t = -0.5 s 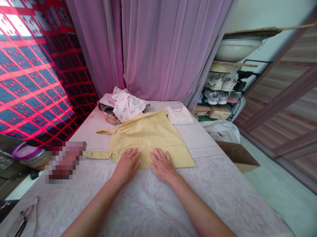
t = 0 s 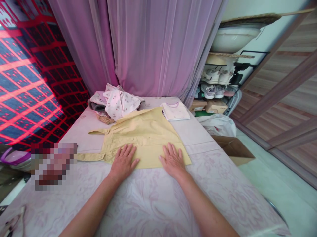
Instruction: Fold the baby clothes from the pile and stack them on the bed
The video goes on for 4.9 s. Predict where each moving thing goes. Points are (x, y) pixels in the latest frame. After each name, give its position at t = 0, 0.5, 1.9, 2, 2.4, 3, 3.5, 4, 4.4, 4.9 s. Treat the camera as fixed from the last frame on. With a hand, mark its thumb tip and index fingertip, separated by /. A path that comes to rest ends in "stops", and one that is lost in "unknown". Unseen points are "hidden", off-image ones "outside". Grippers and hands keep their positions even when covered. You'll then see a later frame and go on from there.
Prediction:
left hand: (138, 159)/(136, 148) (141, 161)/(136, 147) (133, 161)/(133, 152) (133, 162)/(133, 152) (133, 163)/(133, 153) (135, 165)/(134, 154) (137, 170)/(133, 154) (122, 168)/(128, 161) (126, 168)/(128, 158) (111, 160)/(116, 156)
right hand: (161, 156)/(164, 146) (162, 153)/(166, 144) (181, 154)/(182, 147) (181, 155)/(182, 147) (181, 154)/(182, 148) (181, 155)/(182, 148) (182, 157)/(181, 155) (187, 166)/(182, 159) (187, 158)/(184, 156) (190, 157)/(187, 154)

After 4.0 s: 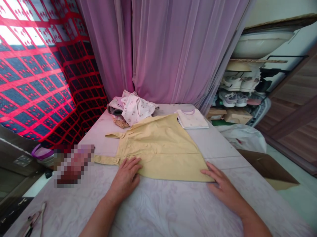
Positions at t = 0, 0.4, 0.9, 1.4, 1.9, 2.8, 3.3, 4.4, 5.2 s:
yellow baby pinafore dress: (159, 147) (158, 144) (159, 145) (160, 154) stops
left hand: (135, 175)/(142, 168) (140, 176)/(142, 165) (126, 165)/(131, 162) (129, 165)/(128, 168) (130, 164)/(131, 161) (129, 162)/(125, 152) (127, 145)/(126, 141) (137, 128)/(136, 126) (133, 135)/(132, 124)
right hand: (209, 182)/(201, 172) (210, 173)/(205, 170) (213, 172)/(209, 168) (209, 170)/(209, 170) (203, 166)/(204, 160) (202, 164)/(208, 173) (201, 142)/(200, 142) (188, 118)/(185, 118) (194, 126)/(191, 125)

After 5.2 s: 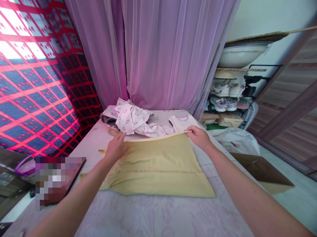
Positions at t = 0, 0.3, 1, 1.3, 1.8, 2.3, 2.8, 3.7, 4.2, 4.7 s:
left hand: (127, 146)/(126, 134) (124, 151)/(126, 152) (129, 154)/(127, 154) (130, 157)/(127, 153) (130, 154)/(123, 158) (125, 142)/(123, 149) (123, 147)/(127, 147) (144, 157)/(145, 149) (136, 149)/(136, 146) (132, 146)/(130, 144)
right hand: (187, 133)/(185, 133) (192, 145)/(188, 144) (183, 143)/(186, 145) (184, 147)/(187, 145) (186, 145)/(186, 141) (188, 146)/(189, 142) (189, 149)/(191, 143) (164, 155)/(165, 147) (186, 148)/(189, 144) (186, 142)/(188, 141)

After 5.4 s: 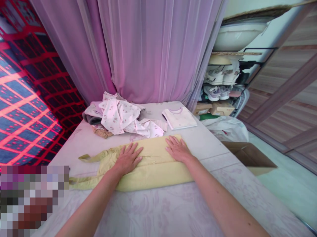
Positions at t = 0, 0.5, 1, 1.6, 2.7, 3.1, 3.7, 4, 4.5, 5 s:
left hand: (142, 157)/(142, 148) (127, 177)/(127, 171) (118, 180)/(117, 173) (101, 177)/(102, 177) (124, 191)/(126, 172) (116, 179)/(121, 171) (117, 153)/(117, 147) (119, 154)/(117, 149) (118, 153)/(118, 148) (114, 154)/(121, 142)
right hand: (167, 147)/(166, 140) (192, 163)/(189, 161) (194, 167)/(193, 167) (194, 167)/(192, 166) (194, 166)/(191, 165) (193, 154)/(191, 152) (182, 148)/(181, 145) (180, 141)/(181, 134) (180, 139)/(180, 136) (183, 139)/(183, 139)

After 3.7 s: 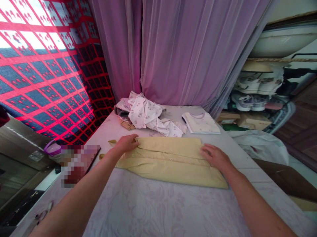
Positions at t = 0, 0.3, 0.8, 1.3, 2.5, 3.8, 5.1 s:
left hand: (138, 143)/(138, 138) (139, 145)/(138, 140) (139, 143)/(139, 139) (136, 143)/(142, 135) (136, 148)/(145, 136) (140, 140)/(146, 132) (141, 141)/(140, 140)
right hand: (201, 152)/(199, 149) (199, 144)/(200, 138) (199, 142)/(199, 139) (202, 142)/(202, 143) (199, 136)/(201, 129) (200, 139)/(200, 129) (196, 138)/(193, 138)

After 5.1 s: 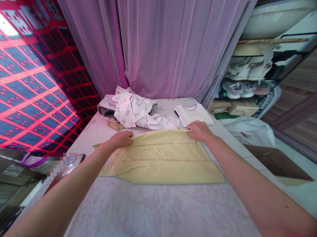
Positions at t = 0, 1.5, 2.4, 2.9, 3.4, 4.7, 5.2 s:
yellow baby pinafore dress: (158, 157) (159, 163) (159, 162) (159, 161) (159, 160) (162, 164) (157, 163)
left hand: (131, 142)/(130, 141) (160, 169)/(158, 157) (154, 160)/(153, 150) (152, 162)/(149, 149) (152, 162)/(149, 150) (163, 160)/(158, 149) (141, 159)/(137, 148)
right hand: (190, 133)/(187, 132) (212, 158)/(199, 157) (182, 153)/(182, 144) (208, 148)/(205, 150) (202, 151)/(204, 144) (186, 152)/(187, 143) (186, 152)/(187, 143)

